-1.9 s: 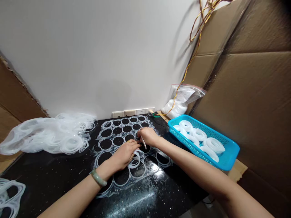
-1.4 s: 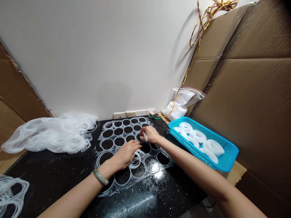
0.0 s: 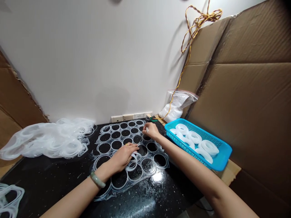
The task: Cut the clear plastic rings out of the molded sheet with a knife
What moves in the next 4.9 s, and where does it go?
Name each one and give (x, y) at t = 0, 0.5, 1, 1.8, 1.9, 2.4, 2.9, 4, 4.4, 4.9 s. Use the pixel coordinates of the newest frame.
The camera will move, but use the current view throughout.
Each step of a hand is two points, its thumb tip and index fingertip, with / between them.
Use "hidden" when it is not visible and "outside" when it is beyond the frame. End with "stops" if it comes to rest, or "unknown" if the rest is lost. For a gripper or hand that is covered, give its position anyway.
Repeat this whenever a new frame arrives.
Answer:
white-handled knife: (147, 130) (147, 140) (144, 132) (144, 132) (144, 132) (144, 132) (146, 123) (140, 124) (143, 118) (148, 110)
bunch of cut plastic rings: (132, 162) (132, 139) (134, 140) (133, 155) (130, 155) (130, 149) (120, 146) (127, 149) (127, 149) (125, 146)
left hand: (134, 153)/(141, 150) (138, 133)/(137, 136) (139, 135)/(137, 137) (137, 152)/(136, 155) (134, 149)/(134, 152) (127, 145)/(138, 135) (122, 135)/(128, 128) (133, 140)/(137, 138) (132, 140)/(137, 138) (131, 136)/(136, 136)
right hand: (144, 132)/(143, 131) (141, 140)/(140, 139) (138, 132)/(137, 130) (137, 133)/(137, 129) (137, 133)/(137, 129) (138, 133)/(137, 129) (140, 123)/(140, 129) (132, 131)/(134, 132) (134, 130)/(134, 130) (142, 111)/(142, 113)

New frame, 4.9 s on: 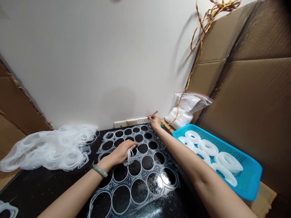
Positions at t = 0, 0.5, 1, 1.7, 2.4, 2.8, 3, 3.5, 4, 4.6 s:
white-handled knife: (153, 114) (143, 125) (142, 124) (142, 124) (141, 124) (141, 124) (141, 124) (142, 124) (145, 124) (147, 127)
bunch of cut plastic rings: (129, 157) (130, 149) (130, 150) (131, 149) (130, 150) (130, 150) (130, 150) (130, 150) (128, 141) (130, 134)
left hand: (135, 145)/(140, 144) (133, 139)/(139, 137) (133, 140)/(138, 137) (133, 140)/(138, 137) (132, 140)/(138, 137) (132, 139)/(137, 137) (131, 140)/(137, 137) (132, 140)/(138, 137) (129, 134)/(135, 131) (133, 126)/(133, 127)
right hand: (147, 116)/(147, 118) (134, 128)/(136, 130) (135, 130)/(135, 131) unknown

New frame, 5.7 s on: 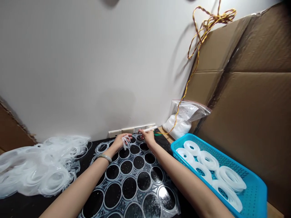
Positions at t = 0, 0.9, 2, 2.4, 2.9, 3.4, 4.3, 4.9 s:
white-handled knife: (150, 129) (137, 129) (140, 130) (139, 131) (141, 131) (168, 164) (185, 196) outside
clear molded ring sheet: (128, 174) (127, 174) (127, 173) (128, 176) (128, 181) (125, 183) (126, 191) (125, 191)
bunch of cut plastic rings: (126, 142) (126, 148) (131, 146) (122, 143) (113, 152) outside outside outside
left hand: (131, 135)/(132, 135) (131, 141)/(133, 142) (132, 139)/(131, 140) (123, 138)/(124, 138) (113, 152)/(119, 143) outside outside outside
right hand: (138, 128)/(138, 132) (130, 129)/(129, 132) (132, 131)/(131, 135) (132, 131)/(131, 135) (132, 131)/(132, 136) (157, 173)/(157, 171) (172, 204)/(170, 208) (172, 213)/(167, 208)

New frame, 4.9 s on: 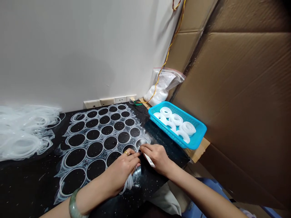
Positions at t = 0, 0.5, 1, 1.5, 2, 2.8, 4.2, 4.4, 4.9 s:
white-handled knife: (148, 159) (171, 117) (144, 127) (144, 129) (144, 125) (145, 117) (137, 116) stops
clear molded ring sheet: (102, 144) (100, 144) (101, 141) (100, 141) (100, 138) (98, 139) (106, 143) (106, 142) (106, 140)
bunch of cut plastic rings: (129, 182) (129, 183) (126, 169) (127, 169) (126, 167) (117, 152) (115, 139) (119, 140) (118, 140)
left hand: (139, 164)/(140, 169) (140, 164)/(140, 171) (133, 150)/(135, 153) (133, 150)/(137, 152) (133, 149)/(134, 156) (126, 136)/(124, 136) (123, 132)/(126, 132) (125, 134)/(130, 135) (125, 133)/(132, 134)
right hand: (143, 153)/(140, 151) (163, 115)/(158, 112) (134, 134)/(135, 136) (135, 134)/(135, 136) unknown

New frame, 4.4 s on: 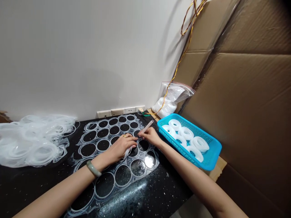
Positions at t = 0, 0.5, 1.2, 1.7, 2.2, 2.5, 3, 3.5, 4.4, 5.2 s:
white-handled knife: (146, 128) (146, 128) (154, 115) (159, 106) (141, 120) (140, 121) (140, 121) (139, 118) (138, 113) (139, 115)
bunch of cut plastic rings: (128, 152) (128, 153) (129, 153) (127, 156) (127, 144) (129, 144) (129, 144) (129, 144) (127, 134) (126, 136)
left hand: (135, 146)/(139, 147) (135, 146)/(141, 147) (136, 146)/(141, 148) (135, 148)/(141, 150) (132, 135)/(136, 134) (132, 136)/(135, 137) (132, 136)/(135, 136) (132, 134)/(133, 138) (129, 127)/(133, 124) (129, 127)/(133, 126)
right hand: (138, 134)/(138, 136) (138, 134)/(138, 136) (138, 135)/(137, 137) (154, 107)/(153, 108) (134, 125)/(134, 126) (134, 126)/(133, 126) (134, 126)/(133, 126) (134, 128)/(133, 130) (132, 117)/(132, 118) (132, 120)/(131, 121)

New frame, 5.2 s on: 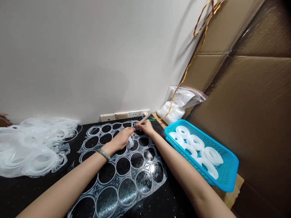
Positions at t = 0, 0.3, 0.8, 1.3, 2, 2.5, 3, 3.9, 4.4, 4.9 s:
white-handled knife: (144, 119) (143, 120) (146, 109) (150, 97) (170, 151) hidden hidden (171, 180) (176, 199) (176, 199)
clear molded ring sheet: (121, 162) (121, 162) (122, 162) (122, 162) (119, 173) (119, 173) (119, 173) (120, 156) (121, 158) (117, 160)
bunch of cut plastic rings: (131, 142) (130, 142) (132, 141) (130, 143) (122, 151) (121, 168) (124, 167) (129, 179) (132, 182) (128, 185)
left hand: (134, 133)/(138, 132) (134, 134)/(138, 132) (133, 133)/(136, 135) (134, 134)/(137, 132) (138, 141)/(139, 126) (137, 154)/(134, 154) (136, 157)/(136, 144) (139, 176)/(137, 173) (132, 177)/(136, 178) (130, 185)/(133, 184)
right hand: (136, 125)/(135, 126) (136, 125)/(135, 126) (135, 125)/(134, 126) (149, 98)/(148, 100) (144, 134)/(140, 134) (146, 156)/(143, 152) (147, 167)/(142, 163) (163, 156)/(158, 153) (155, 162)/(149, 150) (143, 153)/(144, 153)

